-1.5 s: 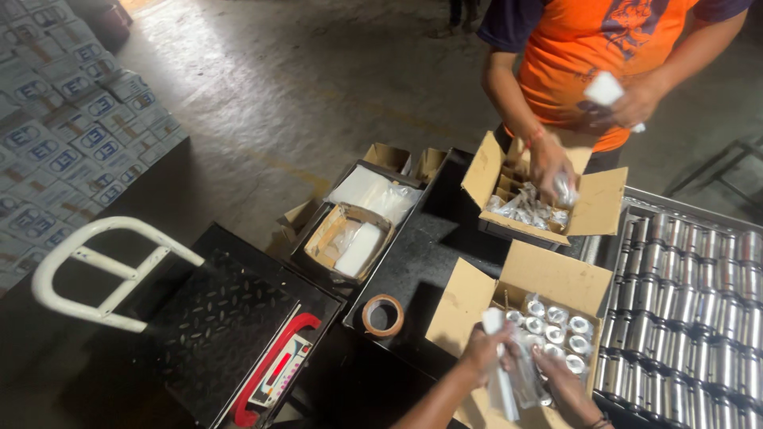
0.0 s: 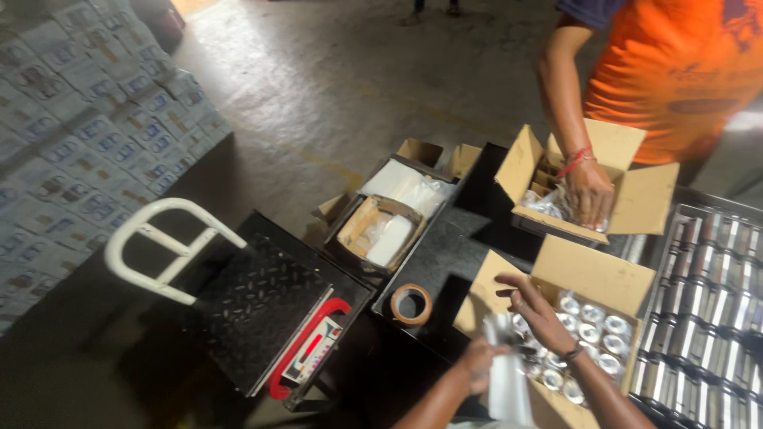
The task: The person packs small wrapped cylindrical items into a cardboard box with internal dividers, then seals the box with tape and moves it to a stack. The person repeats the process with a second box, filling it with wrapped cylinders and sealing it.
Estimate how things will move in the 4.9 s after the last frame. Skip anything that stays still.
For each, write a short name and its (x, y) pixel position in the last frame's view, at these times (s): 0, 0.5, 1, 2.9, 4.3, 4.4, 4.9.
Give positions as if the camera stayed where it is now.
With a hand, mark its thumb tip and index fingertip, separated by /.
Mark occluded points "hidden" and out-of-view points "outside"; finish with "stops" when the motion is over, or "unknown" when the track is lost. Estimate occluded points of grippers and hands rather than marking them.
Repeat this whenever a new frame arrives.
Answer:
bunch of small plastic bags: (505, 379) (506, 364) (487, 356) hidden (536, 355) (544, 358) (541, 368)
clear plastic bag: hidden hidden (558, 339) (548, 385) (567, 393) (573, 404) (579, 375)
left hand: (511, 348)/(516, 340) (497, 337)/(509, 339) (513, 323)/(518, 333) unknown
right hand: (508, 304)/(500, 295) (514, 349)/(521, 343) (574, 333)/(567, 343) (562, 370)/(559, 381) (585, 382)/(583, 386) (577, 385)/(577, 382) (594, 387)/(604, 370)

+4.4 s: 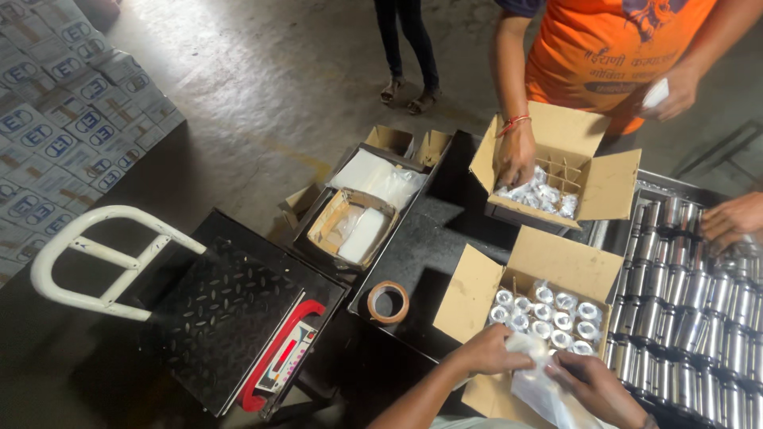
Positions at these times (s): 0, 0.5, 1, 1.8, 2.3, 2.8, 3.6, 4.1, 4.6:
bunch of small plastic bags: (520, 346) (517, 356) (508, 331) (536, 349) (527, 393) (448, 382) (492, 359) (528, 344) (510, 345)
shiny metal cylinder: hidden hidden (726, 413) (627, 392) (560, 359) (539, 292) (509, 282) stops
clear plastic bag: (548, 387) (556, 359) (533, 318) (566, 336) (549, 353) (532, 276) (509, 282) stops
clear plastic bag: hidden hidden hidden hidden hidden hidden hidden (551, 360) (535, 343)
left hand: (532, 364)/(524, 359) (536, 362)/(523, 358) (521, 336)/(506, 332) (553, 355)/(546, 351) (556, 355)/(560, 361) (453, 329)/(450, 343) (485, 328)/(497, 329) (543, 350)/(534, 353) (526, 349)/(505, 352)
right hand: (550, 368)/(551, 364) (567, 369)/(575, 351) (679, 397)/(725, 421) (653, 399)/(628, 413) (567, 368)/(557, 354) (525, 298)/(530, 286) (506, 345)/(510, 338) (563, 366)/(571, 339) unknown

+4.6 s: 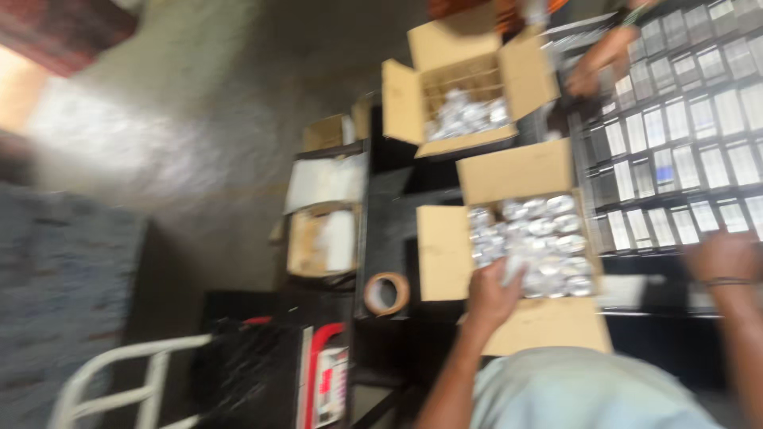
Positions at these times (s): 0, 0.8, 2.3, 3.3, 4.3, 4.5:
cardboard box with dividers, white outside: (525, 248) (525, 248) (532, 248) (494, 302) (498, 299) (510, 299)
bunch of small plastic bags: (510, 272) (510, 289) (482, 337) (410, 289) (474, 331) (475, 323)
shiny metal cylinder: hidden (549, 295) (509, 212) hidden hidden hidden
clear plastic bag: (533, 256) (547, 298) (509, 212) hidden hidden hidden
left hand: (525, 268)/(510, 279) (534, 260)/(541, 272) (492, 341)/(484, 325) (451, 305)/(385, 271) (493, 293)/(484, 269) (521, 303)/(514, 277)

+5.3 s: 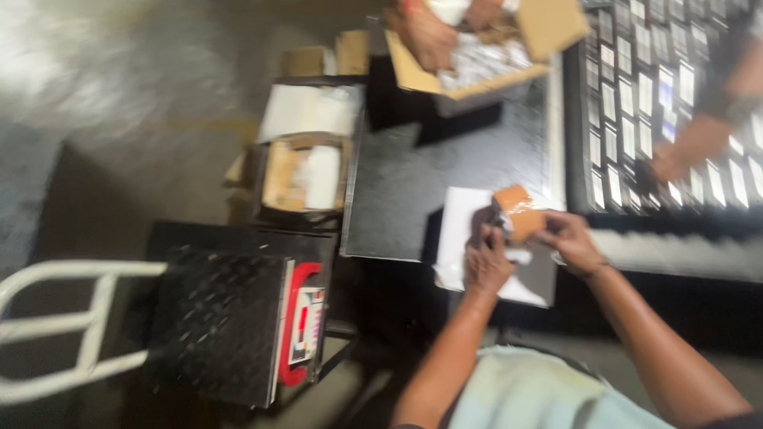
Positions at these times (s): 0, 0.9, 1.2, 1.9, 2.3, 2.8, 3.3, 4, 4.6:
roll of brown tape: (514, 214) (518, 209) (514, 215) (508, 222) (501, 219) (513, 206) (519, 197) stops
bunch of small plastic bags: (477, 269) (475, 252) (467, 257) (454, 268) (459, 258) (466, 248) (471, 236) stops
left hand: (510, 258)/(498, 240) (509, 240)/(506, 240) (511, 248)/(506, 247) (493, 251)/(493, 252) (508, 240)/(503, 237) (515, 237)/(506, 236) (522, 229)/(513, 224) stops
right hand: (529, 230)/(523, 218) (539, 210)/(532, 196) (536, 202)/(534, 192) (510, 207)/(513, 202) (500, 231)/(489, 213) (537, 268)/(530, 255) (528, 249)/(541, 219) (535, 259)/(540, 212) (538, 256)/(541, 217)

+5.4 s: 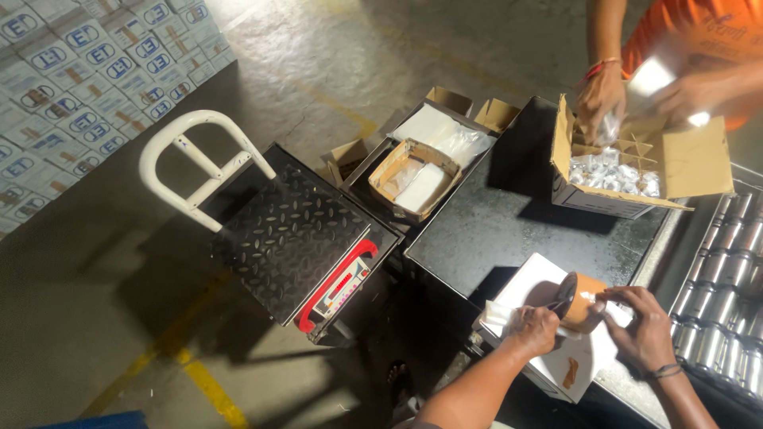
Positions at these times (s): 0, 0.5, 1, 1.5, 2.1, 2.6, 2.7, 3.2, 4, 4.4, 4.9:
roll of brown tape: (581, 303) (575, 301) (577, 301) (582, 306) (574, 309) (572, 312) (569, 312) (556, 301) (564, 297) (558, 307) (547, 326)
bunch of small plastic bags: (505, 317) (505, 318) (503, 322) (503, 322) (504, 328) (500, 330) (496, 332) (494, 321) (499, 316) (492, 322) (479, 328)
left hand: (552, 326)/(552, 327) (566, 333)/(565, 311) (560, 340)/(568, 301) (585, 338)/(570, 313) (587, 337)/(555, 298) (580, 347)/(559, 310) (579, 347)/(560, 311) (568, 333)/(548, 310) (574, 331)/(556, 306) (565, 348)/(553, 318) (545, 358)/(541, 328)
right hand: (597, 310)/(604, 294) (590, 308)/(588, 290) (589, 319)/(588, 299) (605, 310)/(596, 294) (581, 270)/(593, 272) (594, 281)/(598, 275) (611, 298)/(615, 281) (583, 342)/(594, 317) (589, 340)/(600, 318) (585, 330)/(616, 308) (576, 326)/(557, 332)

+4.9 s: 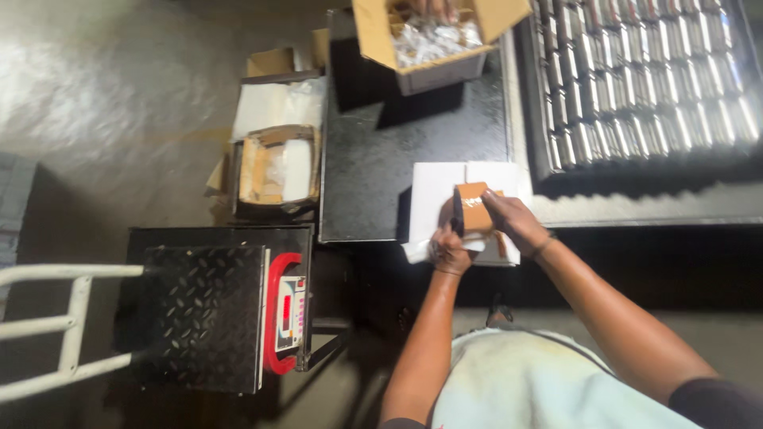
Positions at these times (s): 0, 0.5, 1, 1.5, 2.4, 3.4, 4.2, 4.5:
roll of brown tape: (473, 209) (476, 209) (477, 213) (459, 217) (456, 335) (453, 287) (362, 226) (366, 242)
bunch of small plastic bags: (426, 250) (422, 252) (426, 254) (426, 256) (454, 340) (449, 287) (373, 323) (408, 311)
left hand: (487, 235)/(470, 214) (476, 232)/(464, 221) (488, 242)/(469, 214) (480, 226)/(443, 217) (472, 310)/(455, 296) (457, 297)/(451, 291) (382, 305)/(385, 301) (408, 279)/(415, 279)
right hand: (492, 193)/(483, 207) (483, 225)/(497, 192) (478, 186)/(474, 180) (456, 155)/(460, 149) (416, 185)/(440, 183) (457, 270)/(452, 275) (358, 247)/(353, 238) (492, 199)/(498, 178)

